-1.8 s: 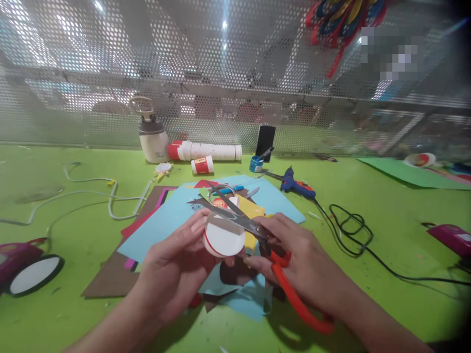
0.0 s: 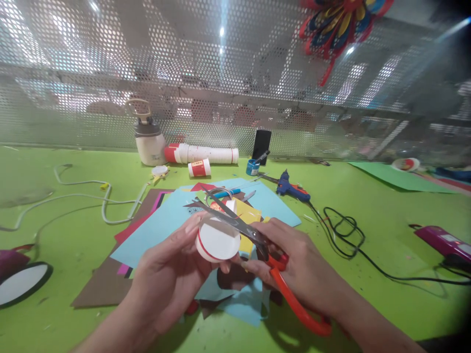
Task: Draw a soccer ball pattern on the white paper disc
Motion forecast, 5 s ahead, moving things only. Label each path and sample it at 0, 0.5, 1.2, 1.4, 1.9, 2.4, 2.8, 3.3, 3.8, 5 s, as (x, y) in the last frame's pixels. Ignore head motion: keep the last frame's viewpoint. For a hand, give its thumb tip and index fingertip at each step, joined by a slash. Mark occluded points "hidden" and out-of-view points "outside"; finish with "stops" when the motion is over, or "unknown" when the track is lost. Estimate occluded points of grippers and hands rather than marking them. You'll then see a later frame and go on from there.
white paper cup base with red stripe: (219, 239) (219, 241) (216, 242) (214, 242) (216, 242) (215, 244) (215, 244) (212, 241) (221, 222) (224, 230)
left hand: (207, 224)/(218, 223) (207, 221)/(221, 227) (204, 221)/(222, 233) (202, 219)/(224, 231) (207, 221)/(223, 237) (208, 219)/(225, 238) (213, 224)/(226, 235) (207, 214)/(224, 237) (205, 218)/(214, 210) (210, 226)/(227, 214)
right hand: (245, 259)/(246, 237) (245, 260)/(245, 235) (244, 264)/(244, 235) (244, 265)/(244, 236) (243, 264)/(243, 236) (244, 264)/(243, 235) (245, 264)/(244, 235) (243, 263)/(244, 238) (245, 250)/(249, 230) (247, 254)/(248, 229)

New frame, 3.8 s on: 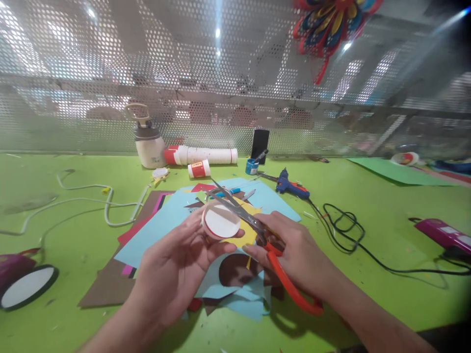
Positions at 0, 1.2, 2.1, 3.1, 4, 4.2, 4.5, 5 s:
white paper cup base with red stripe: (221, 221) (223, 228) (222, 229) (221, 229) (223, 235) (222, 235) (220, 235) (223, 239)
left hand: (205, 217)/(214, 209) (210, 225)/(227, 213) (210, 224)/(216, 211) (207, 224)/(223, 208) (210, 224)/(228, 223) (209, 221)/(229, 222) (207, 220)/(225, 219) (208, 223)/(227, 222)
right hand: (246, 247)/(249, 228) (247, 252)/(248, 227) (246, 256)/(249, 230) (248, 254)/(251, 233) (249, 255)/(249, 230) stops

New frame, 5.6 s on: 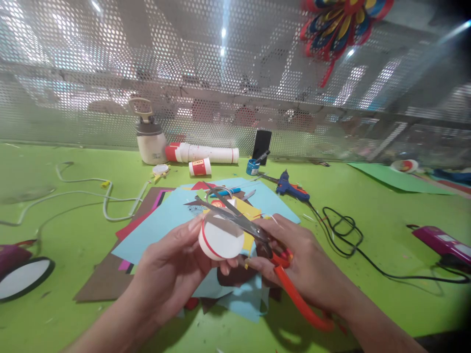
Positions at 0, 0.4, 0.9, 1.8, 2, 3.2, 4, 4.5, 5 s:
left hand: (212, 223)/(229, 228) (212, 223)/(229, 232) (210, 226)/(225, 235) (210, 223)/(224, 241) (208, 221)/(224, 244) (211, 220)/(226, 217) (207, 220)/(221, 215) (212, 222)/(226, 218) (210, 223)/(226, 222)
right hand: (250, 256)/(247, 232) (250, 259)/(248, 233) (249, 261)/(247, 232) (247, 266)/(246, 233) (247, 263)/(246, 236) (249, 251)/(248, 225) (250, 253)/(248, 233) stops

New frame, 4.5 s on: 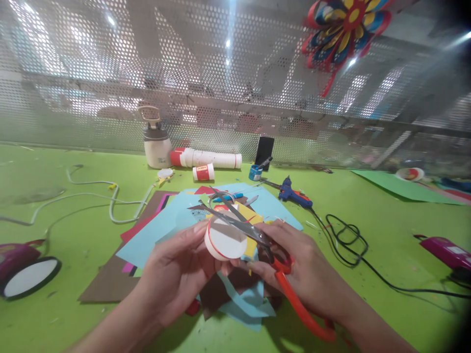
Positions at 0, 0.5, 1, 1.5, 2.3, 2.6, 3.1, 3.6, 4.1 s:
left hand: (217, 226)/(231, 223) (216, 227)/(230, 226) (216, 225)/(231, 226) (216, 226)/(228, 226) (216, 225)/(228, 235) (214, 223)/(227, 231) (218, 226)/(227, 240) (217, 225)/(227, 244) (211, 212)/(233, 230)

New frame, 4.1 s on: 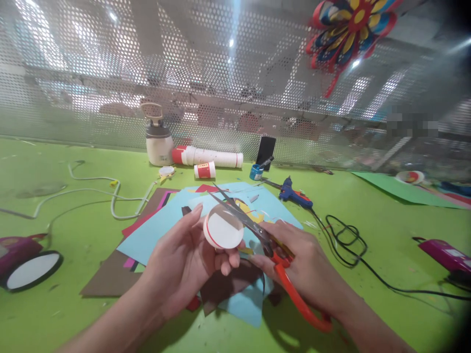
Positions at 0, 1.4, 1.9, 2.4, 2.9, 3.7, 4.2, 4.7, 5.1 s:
white paper cup base with red stripe: (223, 227) (225, 234) (226, 236) (222, 236) (224, 239) (223, 242) (220, 241) stops
left hand: (213, 208)/(235, 227) (219, 221)/(229, 227) (218, 223)/(230, 227) (219, 222)/(230, 231) (222, 224)/(229, 233) (218, 223)/(229, 240) (216, 217)/(227, 239) (216, 219)/(231, 242) (213, 218)/(228, 244)
right hand: (253, 254)/(253, 233) (253, 256)/(252, 233) (253, 259)/(253, 235) (253, 260)/(252, 237) (253, 261)/(252, 234) (251, 263)/(250, 236) (251, 264)/(251, 238) stops

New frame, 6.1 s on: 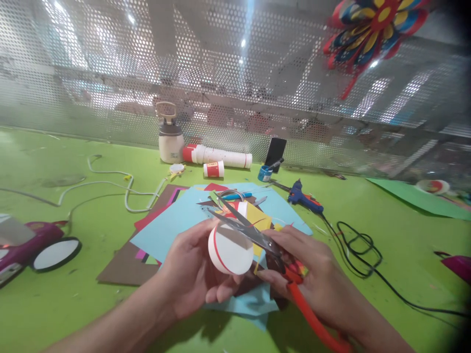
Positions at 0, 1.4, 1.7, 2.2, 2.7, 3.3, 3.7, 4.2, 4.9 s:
white paper cup base with red stripe: (231, 249) (232, 255) (231, 255) (230, 252) (236, 234) (245, 229) (241, 225) (243, 224) (252, 219)
large scissors with red and yellow handles: (278, 256) (278, 258) (278, 258) (278, 256) (293, 216) (281, 214) (283, 217) (287, 222) (287, 222)
left hand: (224, 221)/(243, 253) (227, 226)/(246, 260) (227, 226)/(246, 268) (228, 220)/(246, 264) (228, 216)/(246, 220) (250, 237)/(245, 208) (251, 240)/(241, 204) (249, 244)/(239, 202) (244, 247)/(238, 195)
right hand: (260, 270)/(259, 243) (260, 269)/(259, 239) (260, 272)/(259, 240) (260, 269)/(259, 242) (277, 216)/(278, 215) (281, 221)/(284, 215) (282, 223)/(284, 214) (276, 218)/(270, 215) (256, 239)/(249, 244)

